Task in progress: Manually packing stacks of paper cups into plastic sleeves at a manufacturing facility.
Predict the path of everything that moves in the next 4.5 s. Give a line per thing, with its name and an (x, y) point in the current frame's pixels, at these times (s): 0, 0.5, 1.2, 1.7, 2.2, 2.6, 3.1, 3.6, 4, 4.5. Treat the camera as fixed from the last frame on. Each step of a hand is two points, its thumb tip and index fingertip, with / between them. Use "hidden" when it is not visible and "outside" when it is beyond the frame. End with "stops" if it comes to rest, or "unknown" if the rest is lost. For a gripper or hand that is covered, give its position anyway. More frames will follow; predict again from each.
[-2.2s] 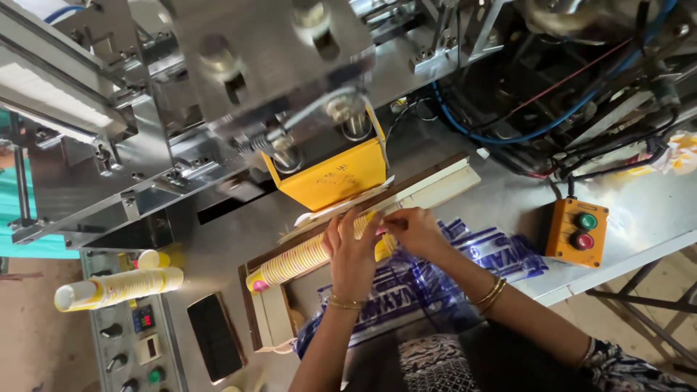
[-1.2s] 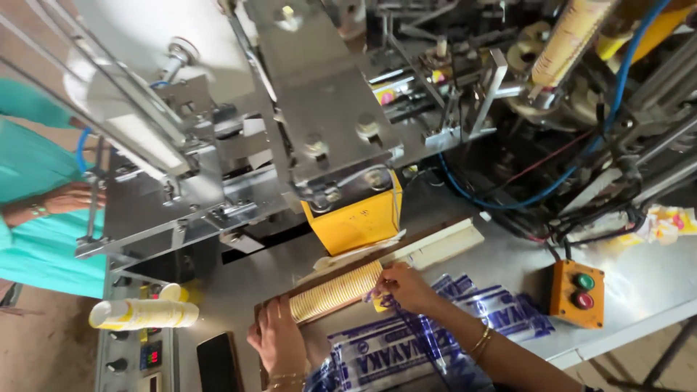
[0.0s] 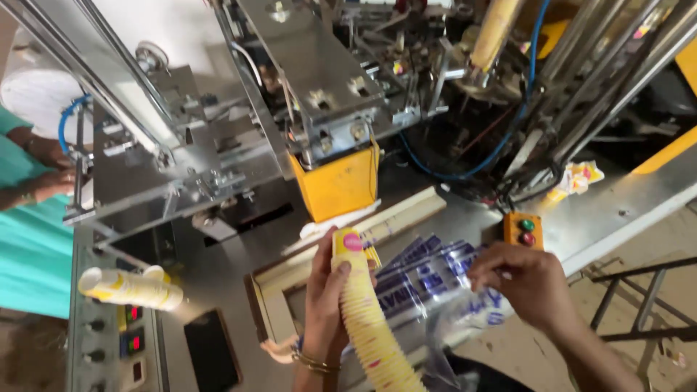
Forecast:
long stack of yellow paper cups: (368, 321) (460, 358) (499, 371) outside outside outside outside hidden hidden hidden
clear plastic sleeve with blue print: (463, 321) (521, 302) (577, 349) outside outside outside outside outside outside outside
left hand: (347, 265)/(335, 230) (497, 320)/(455, 271) (518, 388)/(514, 384) outside outside outside outside outside outside (471, 391)/(463, 391)
right hand: (477, 282)/(476, 279) (472, 254)/(484, 248) (608, 364)/(622, 380) unknown

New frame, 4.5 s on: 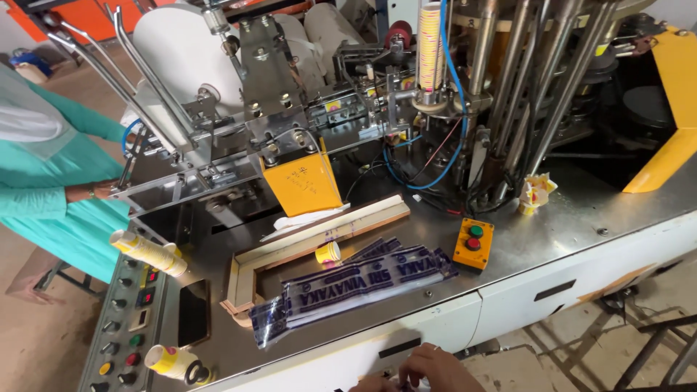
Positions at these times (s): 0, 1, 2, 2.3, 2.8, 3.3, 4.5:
clear plastic sleeve with blue print: (405, 383) (358, 389) outside outside hidden hidden hidden
short stack of yellow paper cups: (328, 254) (328, 254) (328, 254) (328, 254) (333, 262) (276, 258) (254, 264)
L-shaped wooden tray: (310, 237) (310, 237) (310, 237) (310, 237) (310, 237) (310, 237) (312, 253)
left hand: (390, 376)/(383, 375) (330, 383)/(338, 378) outside outside (331, 273)/(343, 261) (284, 264)/(284, 252) (245, 297)/(229, 271)
right hand: (409, 384)/(408, 378) outside/(400, 390) (443, 356)/(448, 355) (334, 363)/(327, 348) (341, 344)/(338, 323) (367, 341)/(366, 319) (263, 330)/(273, 293)

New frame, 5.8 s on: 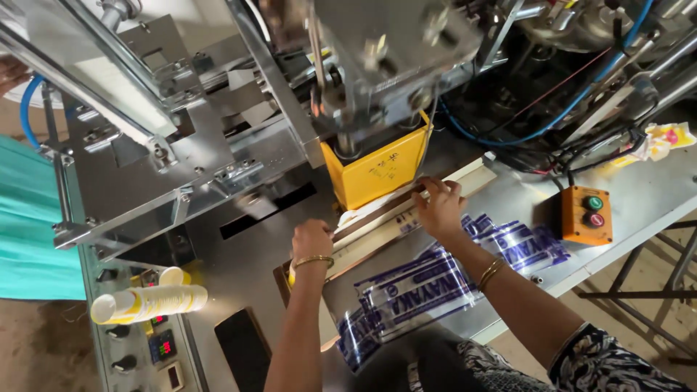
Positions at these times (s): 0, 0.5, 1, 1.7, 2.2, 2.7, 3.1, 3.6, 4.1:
L-shaped wooden tray: (376, 232) (377, 232) (378, 236) (381, 229) (387, 229) (387, 236) (379, 240) (381, 229) (403, 220)
left hand: (329, 231)/(327, 230) (334, 232)/(333, 229) (341, 231)/(340, 223) (347, 228)/(350, 211) (369, 232)/(367, 210) (281, 279)/(272, 267) (305, 314)/(262, 286) (305, 306)/(269, 284) (425, 261)/(408, 234)
right hand: (415, 197)/(420, 180) (414, 194)/(422, 183) (411, 202)/(423, 187) (419, 213)/(423, 207) (414, 242)/(415, 233) (368, 325)/(369, 286) (329, 356)/(320, 309) (350, 356)/(335, 302) (533, 245)/(542, 210)

